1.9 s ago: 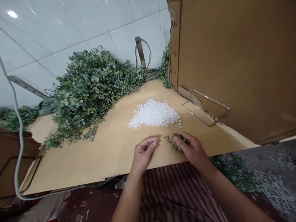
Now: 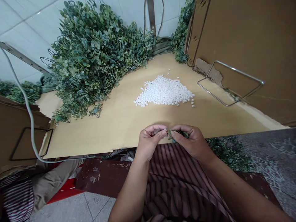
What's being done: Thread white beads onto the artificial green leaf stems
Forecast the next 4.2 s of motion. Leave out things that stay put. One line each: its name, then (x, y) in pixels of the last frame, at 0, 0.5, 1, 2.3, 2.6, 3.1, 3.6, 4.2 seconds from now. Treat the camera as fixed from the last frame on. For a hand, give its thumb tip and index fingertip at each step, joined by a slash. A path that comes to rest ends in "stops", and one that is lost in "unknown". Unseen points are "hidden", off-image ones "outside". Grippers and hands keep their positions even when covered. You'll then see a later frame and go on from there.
small white bead: (166, 131) (168, 130) (168, 130) (170, 133) (169, 133) (170, 133) (169, 130) (168, 123)
left hand: (171, 131)/(166, 129) (173, 131)/(168, 128) (173, 131)/(168, 128) (175, 136)/(169, 133) (173, 134)/(169, 132) (175, 133)/(171, 133) (172, 130)/(169, 130) (172, 130)/(170, 128)
right hand: (171, 132)/(169, 136) (172, 133)/(173, 137) (173, 132)/(175, 137) (173, 134)/(176, 140) (173, 134)/(173, 139) (172, 135)/(172, 140) (172, 132)/(171, 134) (175, 126)/(176, 129)

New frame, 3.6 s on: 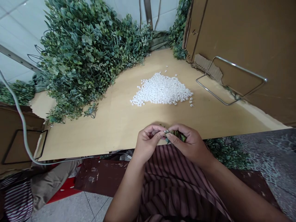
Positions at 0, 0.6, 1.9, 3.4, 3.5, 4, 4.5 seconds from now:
artificial green leaf sprig: (173, 135) (170, 135) (171, 141) (166, 131) (167, 131) (167, 136) (167, 137)
small white bead: (166, 131) (164, 125) (158, 122) hidden hidden hidden hidden
left hand: (169, 132)/(166, 132) (169, 132)/(167, 129) (165, 126)/(160, 127) (143, 104)/(148, 105) (147, 105)/(150, 105) (162, 121)/(158, 119) (163, 123)/(160, 120)
right hand: (169, 134)/(168, 136) (171, 128)/(173, 130) (184, 126)/(186, 138) (165, 122)/(161, 126) (164, 123)/(161, 127) (165, 125)/(162, 128) (165, 126)/(164, 132)

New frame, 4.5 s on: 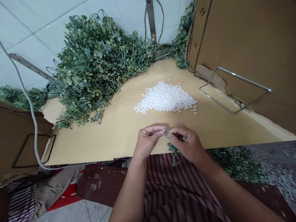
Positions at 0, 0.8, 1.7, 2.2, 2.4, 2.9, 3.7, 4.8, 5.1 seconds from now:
artificial green leaf sprig: (173, 146) (173, 146) (173, 148) (173, 146) (172, 145) (172, 142) (168, 141) (162, 139) (160, 139)
left hand: (168, 132)/(165, 128) (170, 134)/(166, 132) (172, 136)/(167, 135) (172, 135)/(168, 132) (169, 132)/(166, 131) (167, 128)/(166, 122) (170, 128)/(167, 124) (142, 113)/(147, 113) (148, 117)/(148, 115)
right hand: (170, 134)/(169, 141) (171, 137)/(172, 143) (171, 138)/(174, 145) (170, 136)/(172, 143) (170, 135)/(171, 141) (172, 133)/(171, 138) (165, 132)/(168, 128) (163, 128)/(163, 135) (161, 127)/(161, 133)

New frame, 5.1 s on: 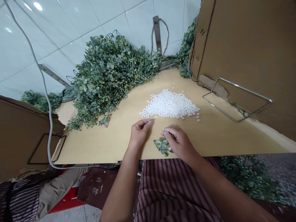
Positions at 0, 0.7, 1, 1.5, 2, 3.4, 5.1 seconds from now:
small white bead: (151, 121) (159, 131) (160, 132) (160, 134) (161, 134) (162, 135) hidden
left hand: (152, 122)/(152, 120) (162, 133)/(159, 130) (164, 134)/(160, 131) (164, 135)/(161, 132) (165, 136)/(161, 134) (164, 135)/(162, 134) (120, 121)/(118, 125)
right hand: (165, 132)/(164, 138) (165, 134)/(167, 140) (166, 134)/(168, 141) (167, 136)/(171, 142) (166, 137)/(169, 143) (166, 137)/(167, 143) (183, 150)/(178, 146)

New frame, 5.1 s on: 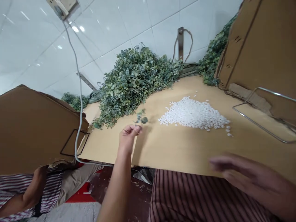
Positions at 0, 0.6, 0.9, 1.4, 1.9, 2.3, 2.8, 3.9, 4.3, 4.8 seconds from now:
artificial green leaf sprig: (141, 118) (188, 138) (197, 146) (195, 150) (193, 149) (192, 149) (193, 150) (198, 149) stops
small white bead: hidden hidden hidden (169, 123) (187, 136) (189, 138) (189, 139) (193, 141) stops
left hand: (141, 126)/(138, 130) (193, 154)/(198, 159) (167, 130)/(169, 129) (168, 124)/(170, 122) (190, 137)/(184, 134) (192, 141)/(186, 139) (193, 141)/(190, 134) (198, 143)/(191, 140) stops
right hand: (213, 168)/(204, 161) (198, 137)/(193, 133) (203, 138)/(198, 136) (200, 133)/(198, 143) (194, 138)/(198, 148) (194, 139)/(199, 149) (194, 142)/(195, 143) (197, 142)/(197, 143) stops

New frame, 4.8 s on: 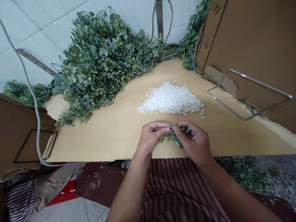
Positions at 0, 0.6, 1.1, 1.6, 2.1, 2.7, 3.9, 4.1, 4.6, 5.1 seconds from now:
artificial green leaf sprig: (174, 136) (175, 136) (173, 135) (174, 135) (174, 134) (179, 131) (176, 133) (177, 134) (176, 133) (172, 137)
small white bead: (170, 128) (170, 128) (170, 129) (169, 127) (170, 127) (175, 124) hidden hidden hidden hidden
left hand: (174, 129)/(169, 126) (174, 128)/(169, 125) (174, 129)/(169, 127) (173, 129)/(170, 125) (173, 127)/(169, 127) (167, 125)/(164, 122) (172, 128)/(169, 127) (171, 129)/(168, 129) (158, 119)/(159, 117) (150, 112)/(152, 112)
right hand: (174, 128)/(175, 129) (174, 128)/(176, 129) (173, 130)/(173, 131) (173, 128)/(174, 128) (173, 128)/(174, 129) (176, 125)/(178, 125) (170, 135)/(172, 130) (171, 134)/(169, 132) (173, 133)/(172, 134) (171, 134)/(169, 135)

